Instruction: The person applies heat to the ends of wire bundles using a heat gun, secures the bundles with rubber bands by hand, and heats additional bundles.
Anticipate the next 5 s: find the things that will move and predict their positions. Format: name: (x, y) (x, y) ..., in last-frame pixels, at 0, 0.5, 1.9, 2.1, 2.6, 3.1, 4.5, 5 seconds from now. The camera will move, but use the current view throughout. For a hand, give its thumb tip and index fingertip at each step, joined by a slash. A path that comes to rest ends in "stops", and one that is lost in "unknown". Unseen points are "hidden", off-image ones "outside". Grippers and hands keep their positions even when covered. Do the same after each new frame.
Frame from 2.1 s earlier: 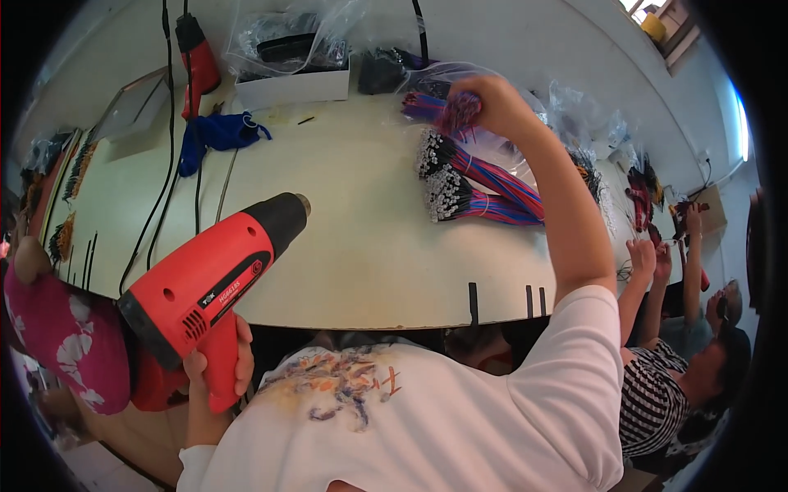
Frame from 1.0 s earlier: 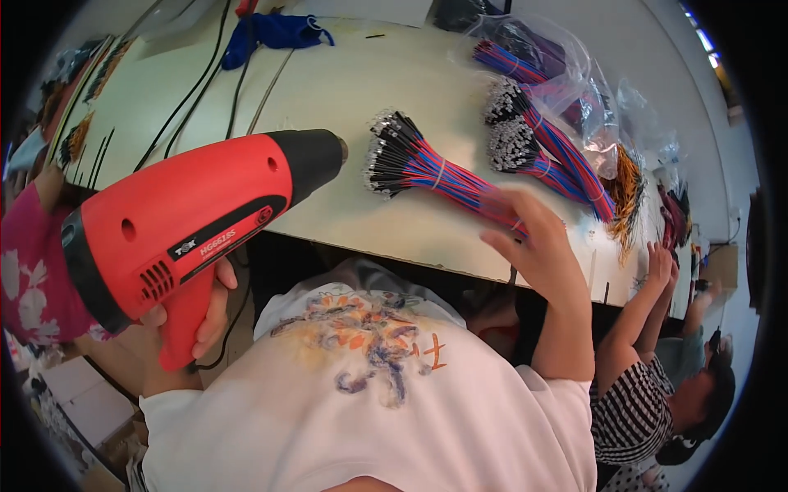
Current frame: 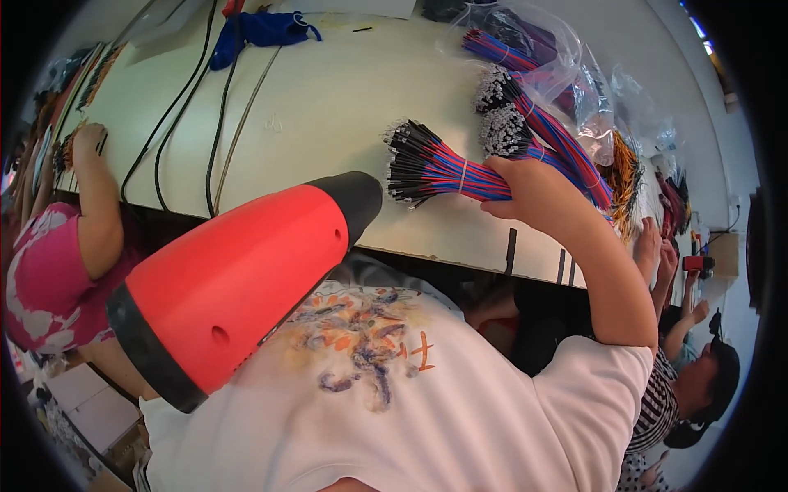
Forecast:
red and black heat gun: (236, 283) (224, 248) (222, 279) (213, 252) (207, 240) (195, 248) (185, 257) (182, 256)
red and blue wire bundle with black tips: (480, 181) (475, 186) (470, 179) (471, 179) (474, 181) (474, 175) (474, 161) (468, 161)
left hand: (199, 314)/(235, 359) (194, 298)/(254, 312) (193, 267)/(243, 309) (182, 265)/(237, 310) (176, 255)/(232, 302) (187, 258)/(238, 314) (178, 254)/(225, 309) (171, 283)/(233, 313)
right hand: (492, 209)/(491, 172) (485, 216)/(489, 180) (494, 209)/(499, 168) (494, 210)/(501, 170) (488, 207)/(501, 171) (492, 203)/(506, 161) (502, 183)/(504, 145) (504, 175)/(501, 141)

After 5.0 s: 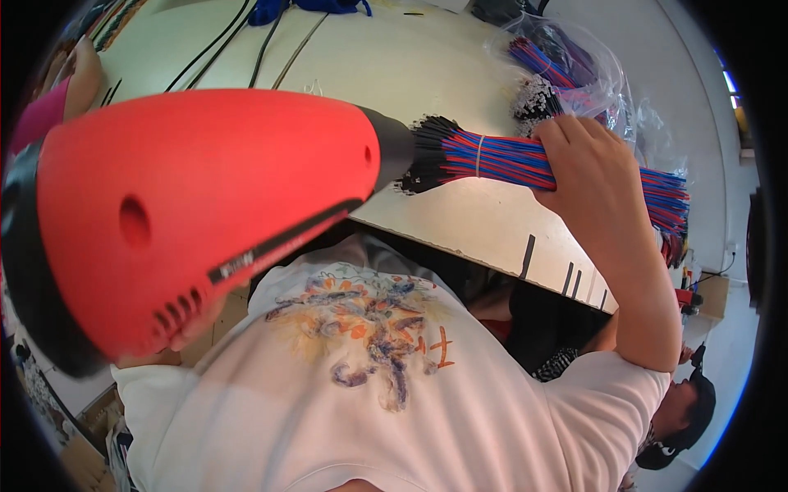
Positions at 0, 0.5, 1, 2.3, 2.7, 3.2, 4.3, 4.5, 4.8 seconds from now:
red and black heat gun: (197, 203) (206, 169) (215, 189) (223, 121) (204, 134) (204, 138) (221, 167) (219, 166) (205, 194)
red and blue wire bundle with black tips: (517, 161) (517, 168) (516, 178) (517, 171) (517, 170) (518, 175) (518, 187) (521, 183) (524, 183)
left hand: (177, 234)/(248, 284) (140, 259)/(246, 265) (180, 233)/(247, 278) (132, 252)/(250, 242) (113, 233)/(218, 226) (130, 216)/(224, 229) (151, 240)/(251, 257) (156, 242)/(251, 256) (143, 281)/(253, 289)
right hand: (548, 182)/(554, 148) (548, 193)/(548, 152) (553, 196)/(550, 159) (563, 187)/(535, 137) (562, 179)/(533, 135) (557, 194)/(534, 145) (531, 218)/(534, 170) stops

